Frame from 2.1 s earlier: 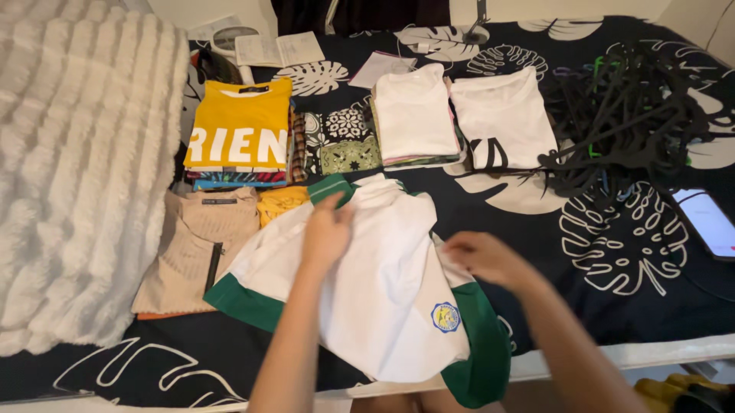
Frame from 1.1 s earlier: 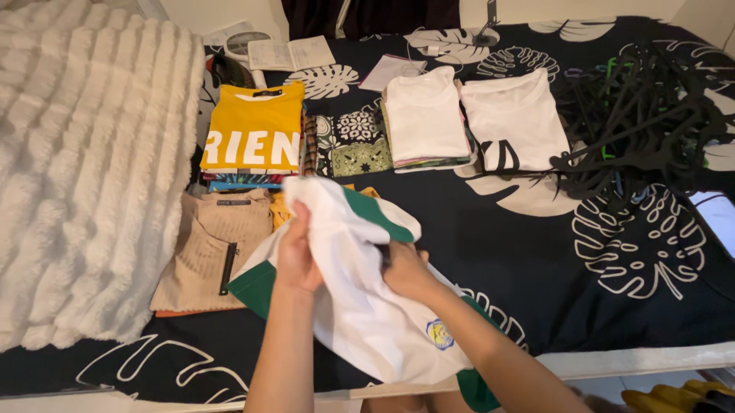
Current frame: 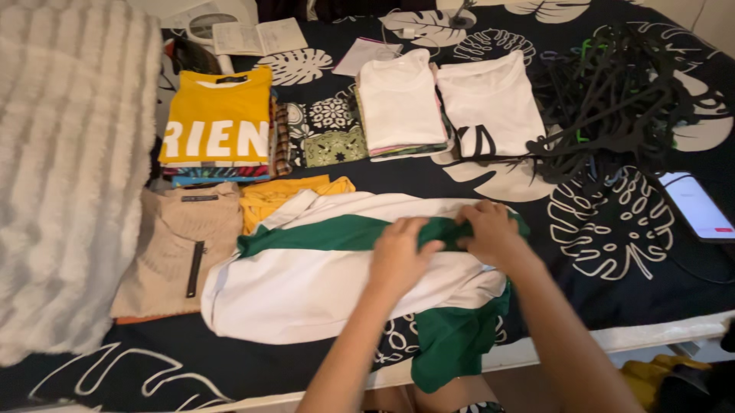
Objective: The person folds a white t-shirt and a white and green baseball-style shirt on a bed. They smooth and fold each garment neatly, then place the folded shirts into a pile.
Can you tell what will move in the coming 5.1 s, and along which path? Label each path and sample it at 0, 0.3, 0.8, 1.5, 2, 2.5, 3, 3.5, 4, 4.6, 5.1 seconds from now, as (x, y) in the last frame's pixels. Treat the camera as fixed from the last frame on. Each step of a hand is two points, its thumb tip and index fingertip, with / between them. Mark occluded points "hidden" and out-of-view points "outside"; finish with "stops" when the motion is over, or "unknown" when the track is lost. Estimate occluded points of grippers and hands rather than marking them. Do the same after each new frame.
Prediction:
white and green baseball-style shirt: (350, 270) (358, 273) (355, 270) (353, 268) (363, 269) (363, 261) (355, 177) (363, 194) (376, 192) (375, 206) (391, 199)
left hand: (439, 244)/(426, 221) (424, 213)/(423, 214) (410, 207)/(410, 207) (410, 207)/(406, 204) (318, 195)/(293, 187) (232, 206)/(233, 211) outside (269, 274)/(255, 290) (240, 264)/(236, 274) (284, 306)/(279, 319) (200, 313)/(204, 311)
right hand: (459, 237)/(459, 220) (452, 213)/(454, 209) (447, 241)/(462, 209) (449, 224)/(458, 215) (510, 125)/(527, 102) (508, 185)/(517, 177) outside (488, 223)/(505, 209) (565, 167)/(573, 161) (543, 272)/(546, 248) (594, 226)/(601, 204)

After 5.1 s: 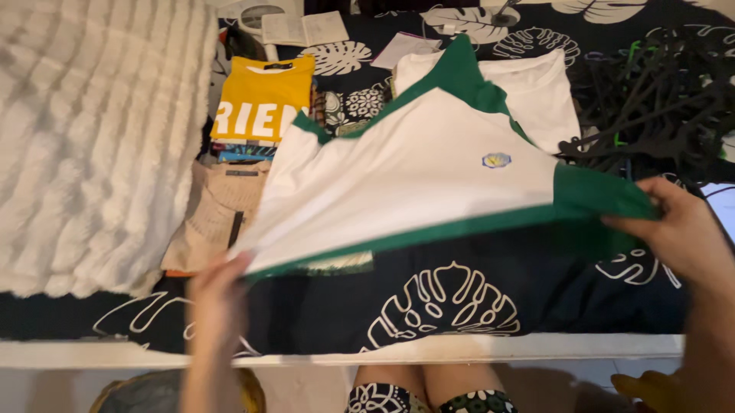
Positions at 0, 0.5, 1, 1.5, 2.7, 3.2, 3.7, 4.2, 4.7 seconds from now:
white and green baseball-style shirt: (419, 178) (386, 257) (385, 265) (389, 260) (391, 261) (389, 238) (391, 196) (372, 240) (378, 233)
left hand: (242, 261)/(246, 261) (262, 267)/(259, 250) (369, 246)/(333, 220) (366, 243)/(326, 221) (290, 176)/(242, 168) (221, 128)/(230, 146) (128, 65)/(153, 70) (257, 210)/(233, 204) (270, 309)/(249, 318)
right hand: (612, 222)/(621, 202) (549, 272)/(541, 255) (499, 244)/(508, 239) (523, 240)/(543, 251) (531, 182)/(534, 187) (574, 107)/(586, 98) outside (498, 139)/(507, 124) (535, 253)/(545, 263)

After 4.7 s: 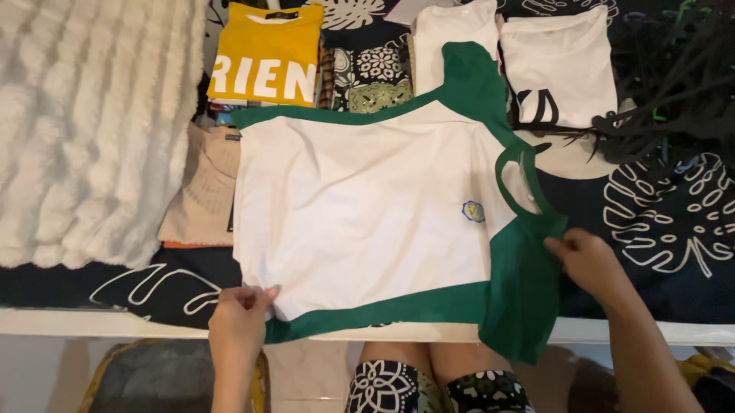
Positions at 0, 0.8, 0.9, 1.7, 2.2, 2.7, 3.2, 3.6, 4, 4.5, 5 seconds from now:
white and green baseball-style shirt: (385, 212) (381, 225) (380, 225) (392, 249) (395, 248) (404, 220) (418, 214) (422, 219) (428, 217) (423, 229) (423, 229)
left hand: (271, 291)/(249, 299) (231, 318)/(207, 301) (217, 311)/(194, 293) (252, 216)/(227, 203) (271, 155)/(270, 144) (179, 107)/(165, 107) (266, 92)/(250, 69) (294, 264)/(283, 278) (271, 262)/(270, 269) (380, 213)/(368, 185) (390, 212)/(349, 183)
right hand: (551, 238)/(561, 248) (544, 244)/(559, 216) (536, 247)/(544, 220) (518, 165)/(527, 157) (512, 124)/(516, 120) (644, 74)/(682, 52) (560, 56)/(592, 26) (575, 224)/(621, 223) (626, 226)/(635, 236) (463, 233)/(458, 214) (477, 191)/(508, 163)

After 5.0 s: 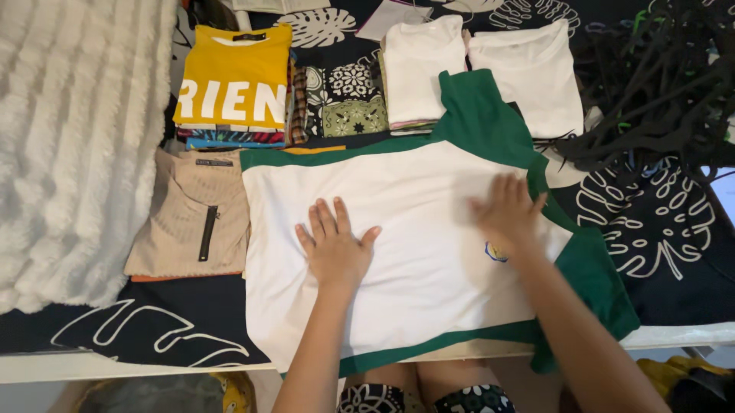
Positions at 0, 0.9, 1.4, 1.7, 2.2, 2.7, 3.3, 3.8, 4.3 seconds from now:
white and green baseball-style shirt: (413, 247) (413, 247) (413, 247) (413, 247) (405, 236) (411, 229) (416, 232) (415, 245) (406, 248)
left hand: (377, 230)/(334, 201) (292, 176)/(261, 162) (280, 167)/(264, 154) (242, 221)/(228, 209) (275, 297)/(257, 318) (298, 328)/(297, 308) (255, 324)/(242, 316) (323, 213)/(285, 193) (284, 205)/(253, 193)
right hand: (465, 203)/(494, 175) (409, 177)/(424, 149) (336, 253)/(345, 210) (334, 212)/(337, 180) (259, 153)/(256, 147) (255, 133)/(253, 125) (228, 159)/(226, 133) (482, 215)/(497, 190) (555, 193)/(558, 174)

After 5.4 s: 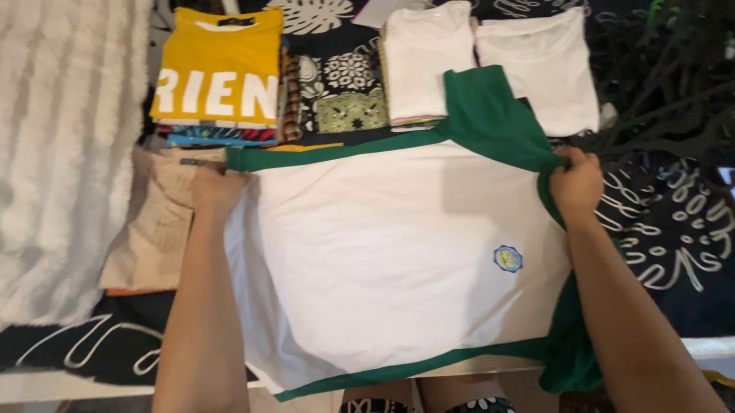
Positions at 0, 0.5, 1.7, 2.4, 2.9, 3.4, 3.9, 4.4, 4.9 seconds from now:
white and green baseball-style shirt: (408, 252) (406, 258) (404, 256) (407, 256) (433, 251) outside (414, 197) (410, 260) (416, 247)
left hand: (247, 177)/(233, 174) (241, 189)/(248, 183) (228, 200)/(234, 194) (237, 188)/(248, 189) (172, 149)/(203, 150) outside (230, 250)/(236, 252) (227, 319)/(228, 326) (244, 263)/(235, 264)
right hand: (564, 165)/(562, 156) (564, 164)/(557, 154) (552, 160)/(552, 164) (538, 149)/(554, 152) (671, 87)/(661, 88) outside (602, 243)/(602, 233) (609, 308)/(620, 293) (606, 253)/(621, 257)

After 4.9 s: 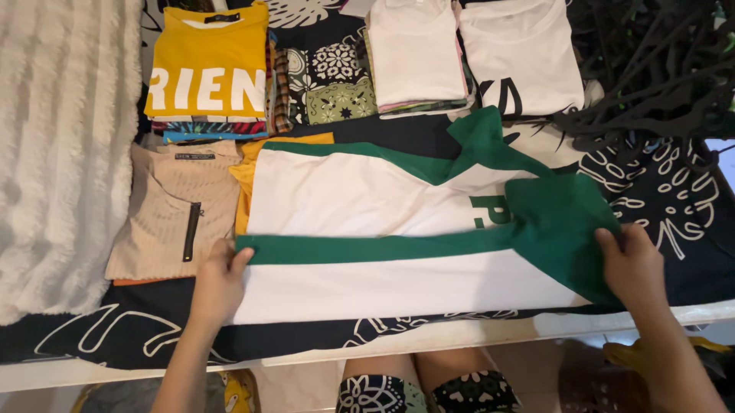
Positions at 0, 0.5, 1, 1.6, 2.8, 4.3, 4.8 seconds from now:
white and green baseball-style shirt: (413, 229) (409, 230) (404, 223) (404, 223) (409, 213) stops
left hand: (244, 248)/(235, 249) (297, 217)/(296, 197) (353, 175)/(317, 146) (261, 140)/(250, 134) (558, 308)/(566, 247) (490, 225)/(515, 219) (527, 220)/(523, 203)
right hand: (603, 229)/(619, 232) (557, 176)/(576, 167) (534, 112)/(550, 109) (530, 119)/(537, 120) (603, 210)/(629, 219) (632, 233)/(622, 231) (601, 203)/(603, 213)

